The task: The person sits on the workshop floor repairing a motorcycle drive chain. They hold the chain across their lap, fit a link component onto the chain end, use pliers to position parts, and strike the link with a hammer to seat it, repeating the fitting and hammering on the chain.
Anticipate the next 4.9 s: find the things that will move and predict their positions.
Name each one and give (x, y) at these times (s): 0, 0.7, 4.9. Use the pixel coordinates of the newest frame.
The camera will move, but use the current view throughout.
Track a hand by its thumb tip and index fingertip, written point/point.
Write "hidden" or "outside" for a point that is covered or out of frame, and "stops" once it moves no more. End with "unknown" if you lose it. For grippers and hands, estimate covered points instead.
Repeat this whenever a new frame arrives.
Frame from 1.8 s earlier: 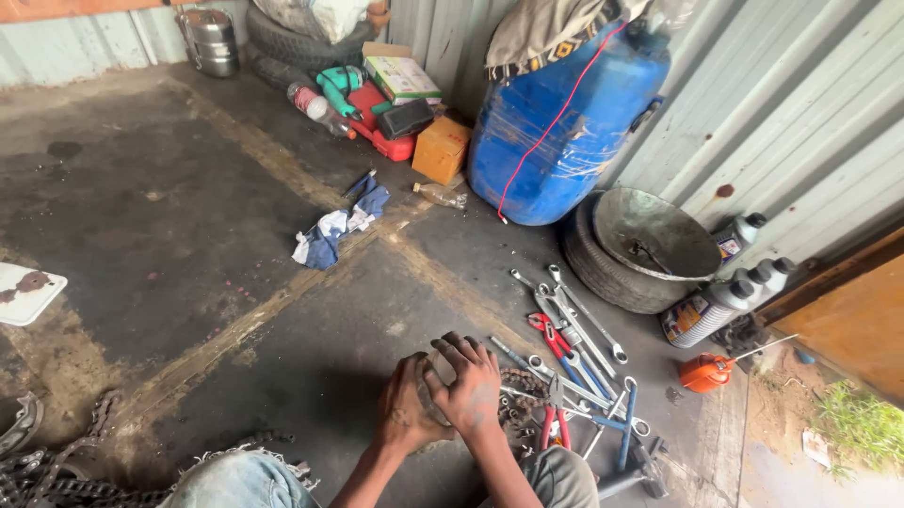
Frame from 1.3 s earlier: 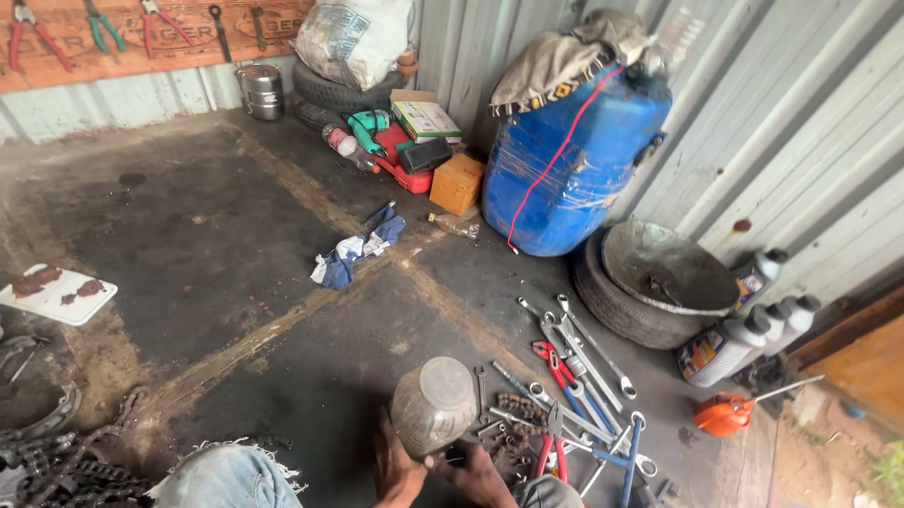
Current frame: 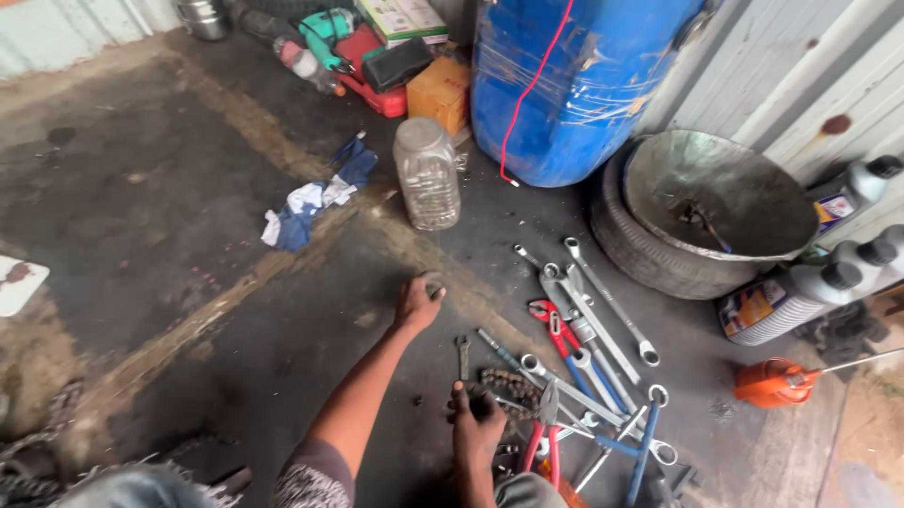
left hand: (442, 290)/(439, 277) (407, 384)/(411, 386) unknown
right hand: (459, 386)/(456, 391) (461, 388)/(459, 394) (414, 501)/(406, 491)

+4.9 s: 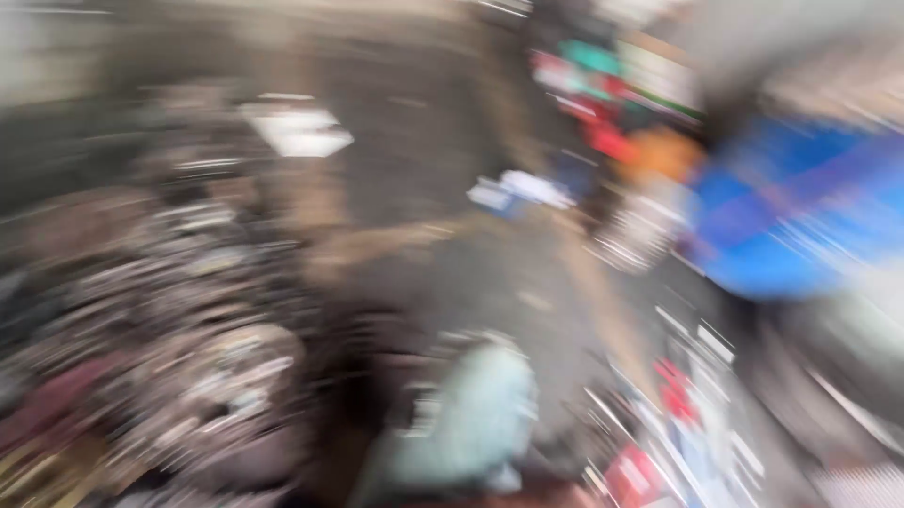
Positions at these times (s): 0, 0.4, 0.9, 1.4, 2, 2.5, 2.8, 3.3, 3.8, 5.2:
rusty drive chain: hidden (637, 421) (637, 421) (637, 421) (673, 412) (644, 297) (592, 275) (490, 286) (484, 287) (493, 303)
right hand: (508, 469)/(501, 458) (655, 502)/(649, 494) (679, 469)/(681, 470) (637, 455)/(638, 453) (656, 456)/(658, 457) (660, 458)/(662, 460) (662, 459)/(663, 462) (653, 462)/(657, 459) (635, 468)/(639, 458) (595, 442)/(593, 432)

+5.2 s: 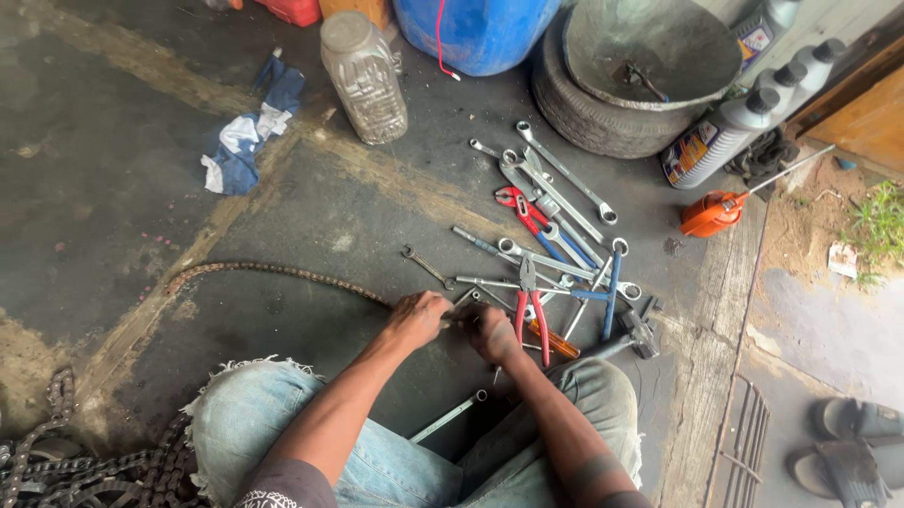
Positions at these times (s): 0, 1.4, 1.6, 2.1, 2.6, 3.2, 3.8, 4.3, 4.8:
rusty drive chain: (299, 272) (306, 273) (305, 273) (306, 271) (309, 272) (313, 272) (314, 271) (312, 273) (352, 274)
left hand: (443, 320)/(447, 309) (463, 301)/(465, 291) stops
right hand: (463, 324)/(459, 315) (471, 296)/(463, 304) (473, 296)/(465, 303) (470, 300)/(470, 291) (472, 304)/(476, 284) (477, 305)/(484, 276) (478, 304)/(488, 275) (478, 305)/(488, 276) (476, 311)/(484, 278)

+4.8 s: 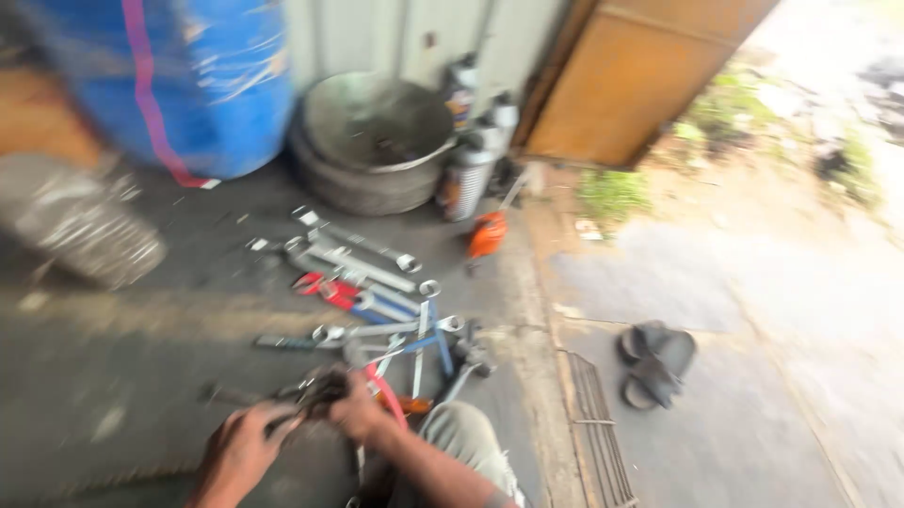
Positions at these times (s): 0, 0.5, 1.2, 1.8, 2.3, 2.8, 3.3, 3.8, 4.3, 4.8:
rusty drive chain: (120, 470) (188, 455) (188, 455) (45, 505) (44, 503) (45, 500) (45, 502) (51, 500) (59, 491) outside
red-handled combination pliers: (379, 388) (379, 388) (379, 388) (379, 388) (379, 388) (379, 388) (370, 382) (355, 381) (333, 379) (333, 379)
left hand: (295, 419)/(292, 407) outside (244, 415)/(237, 401) (276, 465)/(262, 419) (275, 467)/(261, 419) (276, 466)/(261, 419) (278, 465)/(263, 419) (280, 467)/(266, 430) (287, 465)/(274, 431) (307, 412)/(300, 396)
right hand: (316, 416)/(312, 378) (348, 387)/(338, 370) (350, 383)/(347, 373) (370, 395)/(373, 391) (352, 397)/(341, 398) (341, 404)/(333, 402) (373, 350)/(369, 353) (309, 411)/(304, 373) (334, 416)/(316, 412) (326, 408)/(325, 398)

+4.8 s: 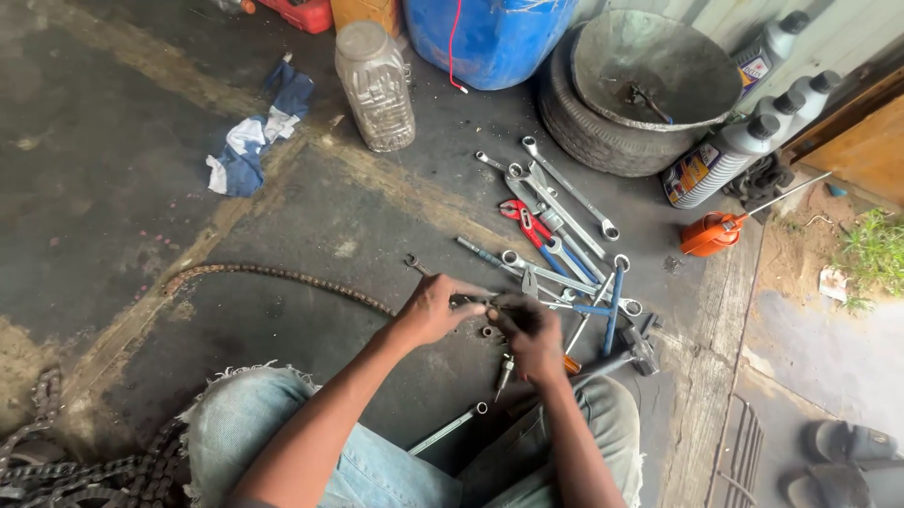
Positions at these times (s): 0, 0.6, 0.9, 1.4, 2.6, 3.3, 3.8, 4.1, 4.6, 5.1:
rusty drive chain: (308, 279) (311, 271) (317, 271) (321, 271) (317, 272) (317, 273) (319, 276) (313, 276) (284, 279) (284, 279)
left hand: (478, 309)/(476, 292) (482, 312)/(485, 298) (484, 310)/(484, 295) (483, 299)/(476, 296) (477, 312)/(474, 295) (477, 299)/(466, 303) (479, 302)/(476, 292) (478, 304)/(476, 291) (410, 231)/(418, 234) (383, 230)/(387, 220)

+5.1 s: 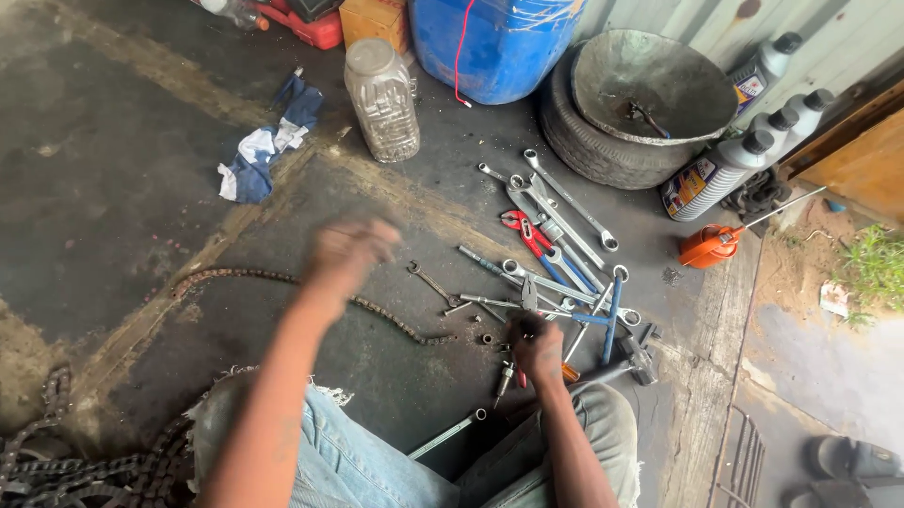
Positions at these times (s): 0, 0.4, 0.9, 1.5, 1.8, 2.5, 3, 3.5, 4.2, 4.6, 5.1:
rusty drive chain: (290, 278) (315, 281) stops
red-handled combination pliers: (528, 305) (528, 305) (528, 305) (537, 315) (543, 310) (571, 325) stops
left hand: (394, 236)/(398, 227) (454, 368)/(466, 337) (448, 353)/(454, 328) (449, 355)/(455, 327) (450, 358)/(455, 329) (451, 362)/(451, 333) (454, 352)/(457, 324) (471, 335)/(474, 305) (474, 287)/(469, 276) (448, 314)/(457, 295) (445, 319)/(454, 306)
right hand: (511, 323)/(510, 318) (488, 342)/(478, 317) (515, 327)/(511, 316) (526, 326)/(530, 318) (538, 323)/(556, 316) (532, 295)/(521, 289) (526, 302)/(526, 297) (516, 284)/(518, 279) (480, 305)/(479, 287) (514, 284)/(513, 286) (486, 311)/(493, 310)

